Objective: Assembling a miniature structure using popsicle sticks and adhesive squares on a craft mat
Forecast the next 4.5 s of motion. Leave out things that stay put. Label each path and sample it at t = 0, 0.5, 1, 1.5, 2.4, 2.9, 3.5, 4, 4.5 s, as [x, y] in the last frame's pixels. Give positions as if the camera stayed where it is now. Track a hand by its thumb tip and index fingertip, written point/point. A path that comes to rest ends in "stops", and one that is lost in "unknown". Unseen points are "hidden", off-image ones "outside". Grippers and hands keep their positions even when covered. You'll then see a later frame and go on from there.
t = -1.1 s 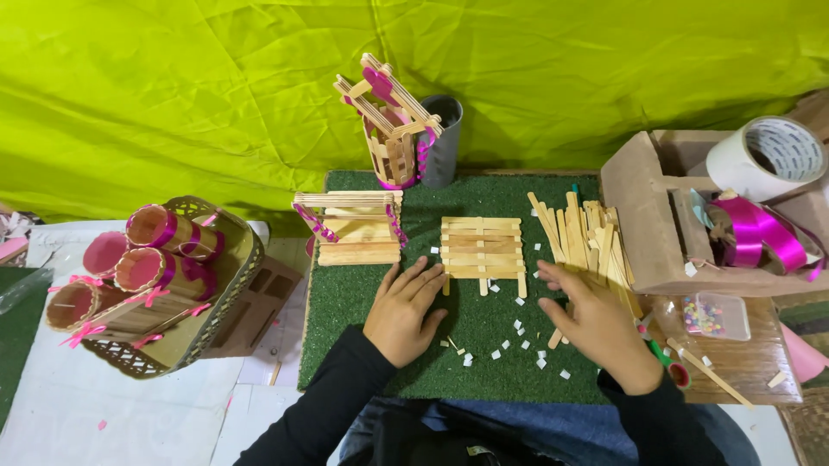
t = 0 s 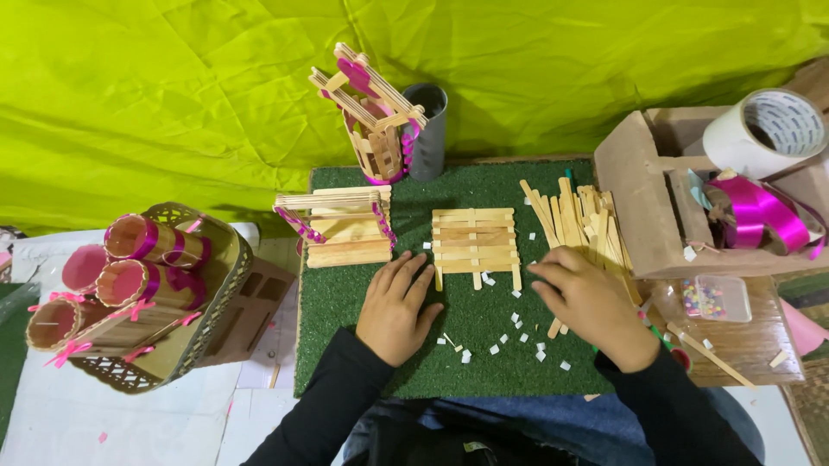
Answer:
wooden popsicle stick: [538, 215] [538, 215] [538, 215] [538, 215] [538, 215] [538, 215] [536, 219] [521, 271] [520, 298]
left hand: [442, 305]/[433, 265] [435, 296]/[432, 272] [432, 306]/[431, 279] [430, 307]/[431, 280] [430, 307]/[431, 281] [430, 309]/[430, 282] [448, 306]/[447, 281] [446, 268]/[445, 255] [435, 275]/[445, 260]
right hand: [537, 289]/[535, 274] [574, 276]/[592, 258] [583, 247]/[600, 246] [596, 238]/[604, 241] [586, 247]/[596, 256] [559, 241]/[574, 241] [555, 244]/[571, 252] [559, 295]/[551, 287] [562, 296]/[558, 291]

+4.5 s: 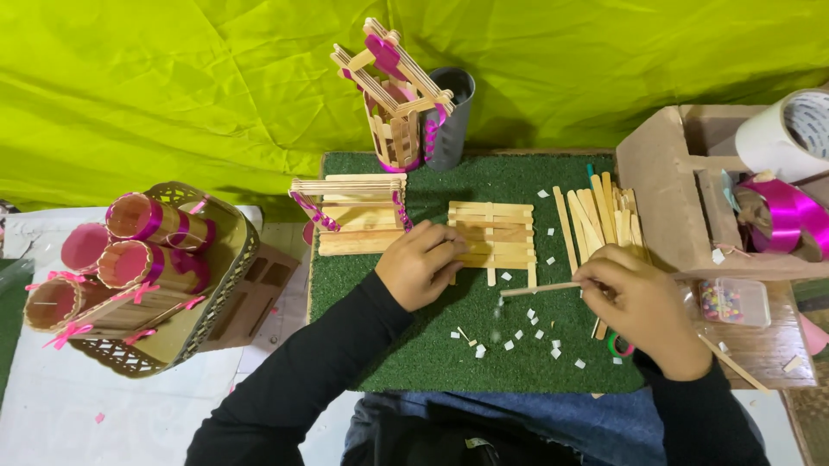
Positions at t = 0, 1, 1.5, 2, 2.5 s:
left hand: [454, 262]/[466, 247] [457, 272]/[467, 256] [457, 274]/[467, 258] [457, 276]/[465, 261] [485, 325]/[488, 292]

